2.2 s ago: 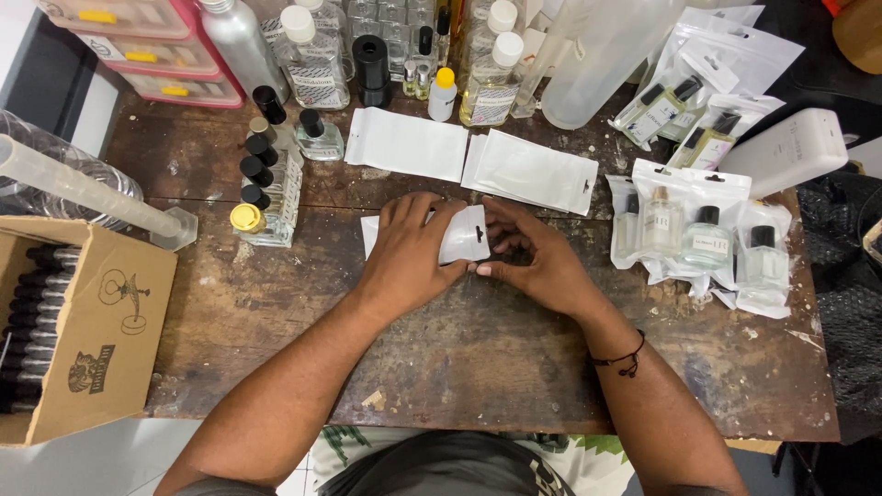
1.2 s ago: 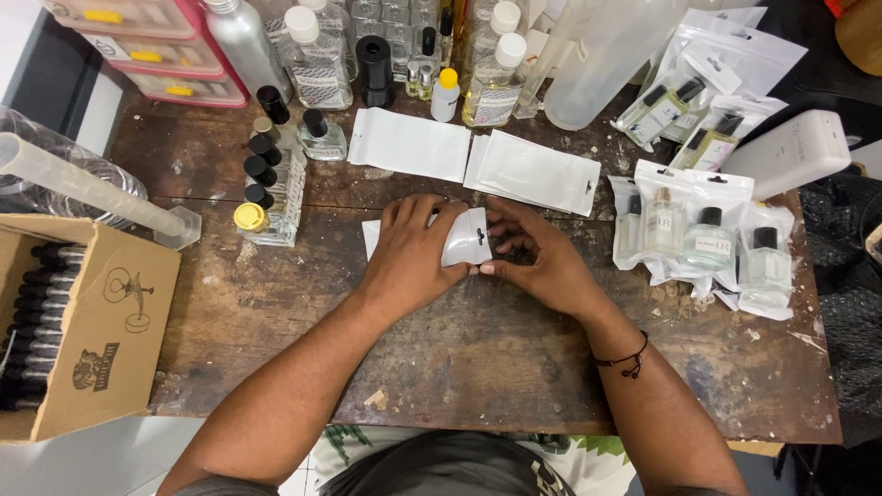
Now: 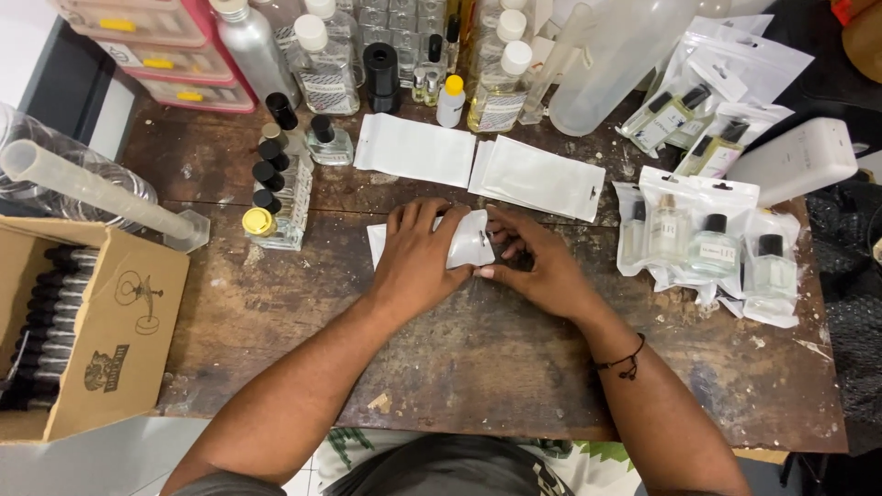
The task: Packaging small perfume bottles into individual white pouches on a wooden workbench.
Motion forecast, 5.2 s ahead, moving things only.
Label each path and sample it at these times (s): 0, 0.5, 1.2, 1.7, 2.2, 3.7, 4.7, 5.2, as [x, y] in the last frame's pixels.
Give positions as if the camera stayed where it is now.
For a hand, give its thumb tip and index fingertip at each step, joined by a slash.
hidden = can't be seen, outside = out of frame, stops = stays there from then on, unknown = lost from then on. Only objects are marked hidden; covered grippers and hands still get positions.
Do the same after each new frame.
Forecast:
white pouch: [436, 241] [448, 233] [411, 442] [441, 339] [438, 310] [374, 260] [460, 221] [460, 221]
square glass perfume bottle with black sprayer: [331, 146] [331, 146] [331, 146] [331, 146] [331, 146] [388, 149] [516, 241] [543, 235]
black bottle cap: [321, 127] [321, 127] [321, 127] [321, 127] [321, 127] [378, 130] [503, 219] [433, 187]
left hand: [466, 267]/[465, 211] [477, 290]/[481, 231] [483, 391]/[491, 336] [478, 303]/[483, 245] [476, 271]/[473, 227] [467, 274]/[455, 232] [513, 232]/[511, 214] [448, 187]/[445, 166]
right hand: [485, 274]/[490, 208] [491, 298]/[497, 227] [502, 394]/[507, 322] [500, 306]/[505, 236] [487, 273]/[492, 224] [377, 161]/[396, 119] [491, 257]/[497, 235] [552, 211]/[519, 206]

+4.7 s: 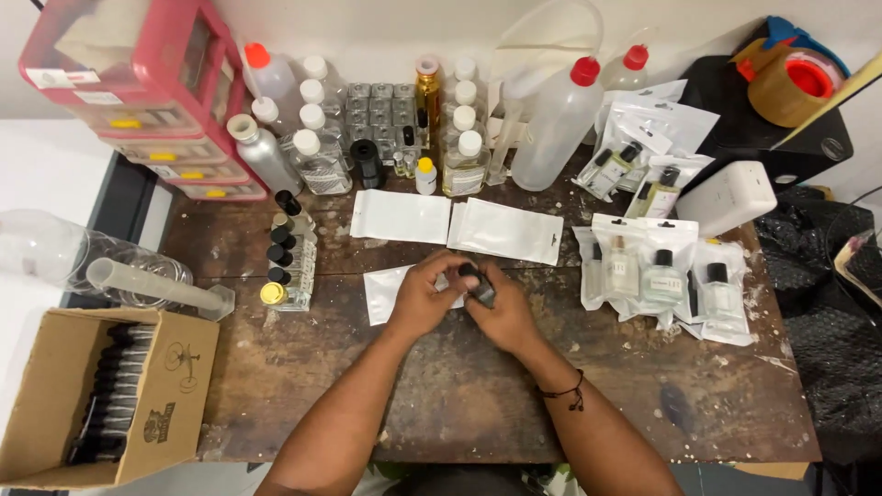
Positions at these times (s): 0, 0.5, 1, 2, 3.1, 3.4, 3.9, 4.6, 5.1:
square glass perfume bottle with black sprayer: [481, 288] [490, 286] [500, 295] [464, 307] [492, 299] [481, 282] [444, 286] stops
black bottle cap: [467, 271] [407, 251] [410, 258] stops
left hand: [477, 281]/[474, 267] [423, 249]/[419, 232] [429, 254]/[419, 235] [484, 289]/[479, 277] [352, 240]/[402, 214] [418, 247]/[427, 237] [441, 265]/[464, 243] [435, 256]/[474, 252] [447, 259]/[466, 253]
right hand: [466, 301]/[470, 282] [507, 262]/[485, 257] [534, 253]/[486, 264] [496, 278]/[477, 277] [512, 263]/[490, 274] [491, 278]/[497, 240] [454, 295]/[463, 260] [572, 305]/[601, 240] [568, 326]/[602, 250]

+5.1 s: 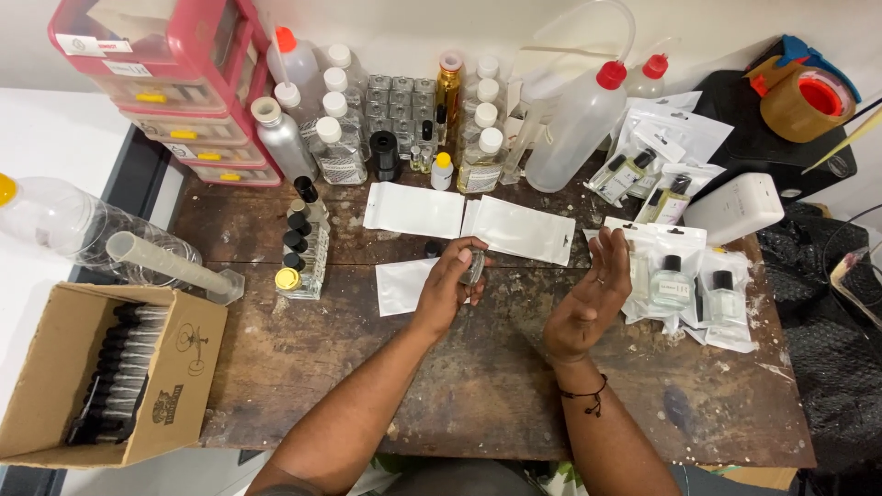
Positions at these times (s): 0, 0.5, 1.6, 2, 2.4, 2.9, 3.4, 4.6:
white pouch: [411, 285] [411, 285] [411, 285] [411, 285] [411, 285] [425, 281] [429, 273] [426, 273]
square glass perfume bottle with black sprayer: [471, 269] [465, 269] [486, 291] [496, 293] [497, 294] [544, 259] [501, 269] [478, 273]
black bottle cap: [433, 248] [433, 248] [471, 259] [489, 268] [490, 268] [565, 236] [523, 248] [517, 271]
left hand: [465, 252]/[483, 247] [466, 254]/[477, 239] [472, 262]/[466, 243] [491, 274]/[483, 260] [493, 274]/[484, 260] [463, 306]/[456, 255] [476, 295]/[477, 247] [476, 294]/[476, 250]
right hand: [591, 319]/[626, 248] [545, 273]/[540, 262] [471, 297]/[503, 233] [475, 296]/[487, 252] [479, 293]/[490, 255] [556, 255]/[573, 225] [513, 264]/[528, 237] [499, 275]/[509, 262]

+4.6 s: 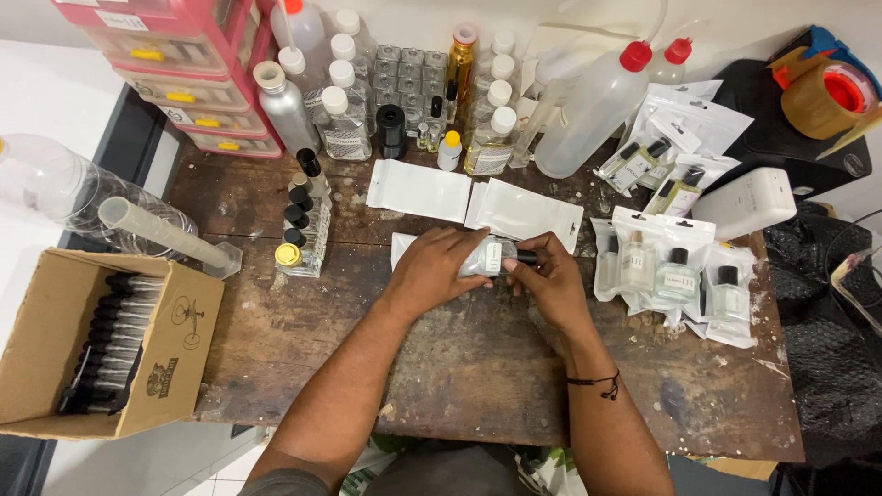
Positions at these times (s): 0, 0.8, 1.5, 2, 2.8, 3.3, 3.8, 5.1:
white pouch: [446, 256] [457, 280] [479, 290] [483, 287] [493, 279] [486, 281] [491, 258] [682, 260]
square glass perfume bottle with black sprayer: [487, 258] [485, 262] [486, 275] [477, 301] [484, 296] [483, 296] [487, 279] [678, 280]
black bottle cap: [526, 258] [512, 250] [505, 252] [494, 271] [491, 274] [489, 276] [489, 256] [680, 251]
left hand: [484, 279]/[486, 235] [503, 293]/[491, 226] [502, 284]/[496, 276] [504, 288]/[503, 266] [505, 278]/[499, 253] [489, 249]/[487, 242] [464, 231]/[470, 218] [484, 242]/[487, 227]
right hand: [508, 261]/[518, 248] [511, 256]/[511, 235] [502, 266]/[505, 244] [500, 264]/[504, 266] [506, 267]/[524, 220] [504, 255]/[510, 249] [504, 253]/[501, 244] [687, 260]/[700, 245]

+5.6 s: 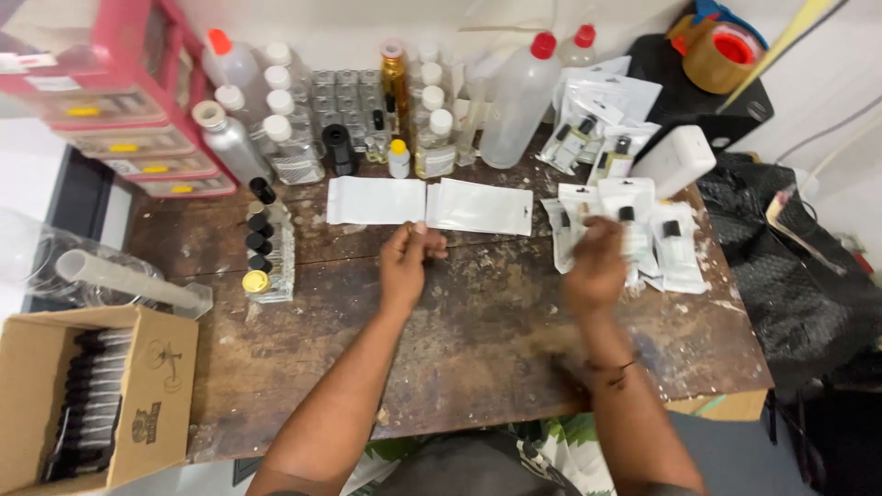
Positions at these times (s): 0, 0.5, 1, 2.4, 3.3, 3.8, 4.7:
white pouch: [485, 207] [485, 207] [485, 207] [485, 207] [476, 201] [461, 216] [416, 251]
left hand: [423, 225]/[438, 240] [461, 296]/[457, 259] [360, 228]/[378, 193] [407, 227]/[421, 237] [421, 229]/[432, 231] [422, 225]/[401, 208] [445, 273]/[441, 217]
right hand: [600, 236]/[581, 244] [455, 216]/[452, 171] [353, 307]/[356, 250] [392, 282]/[391, 236] [493, 189]/[496, 178] [478, 201]/[466, 194] [454, 244]/[454, 233]

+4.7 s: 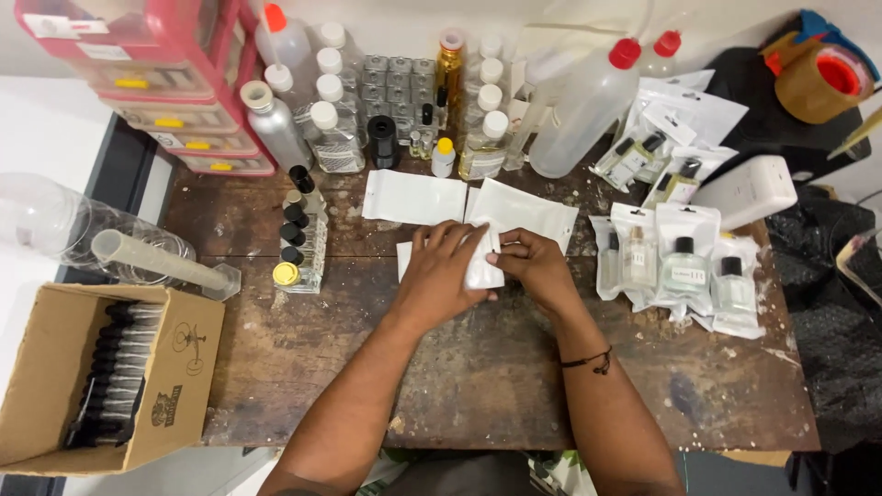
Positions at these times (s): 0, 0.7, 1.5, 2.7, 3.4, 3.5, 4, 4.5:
white pouch: [455, 260] [458, 263] [443, 282] [412, 305] [454, 287] stops
glass perfume bottle with gold sprayer: [298, 282] [298, 282] [298, 282] [378, 278] [489, 261] [487, 264] [489, 271] [518, 254]
gold bottle cap: [285, 274] [285, 274] [285, 274] [388, 250] [465, 242] [465, 247] [420, 233] [413, 221]
left hand: [484, 289]/[488, 230] [483, 290]/[489, 235] [494, 307]/[481, 256] [378, 290]/[396, 283] [480, 247]/[471, 233] [486, 248]/[472, 241] [442, 219]/[443, 230] [426, 212]/[429, 216]
right hand: [495, 257]/[496, 244] [494, 263]/[492, 258] [488, 244]/[500, 233] [399, 266]/[395, 241] [470, 277]/[478, 226] [468, 278]/[479, 229] [473, 283]/[478, 238] [539, 237]/[506, 221]

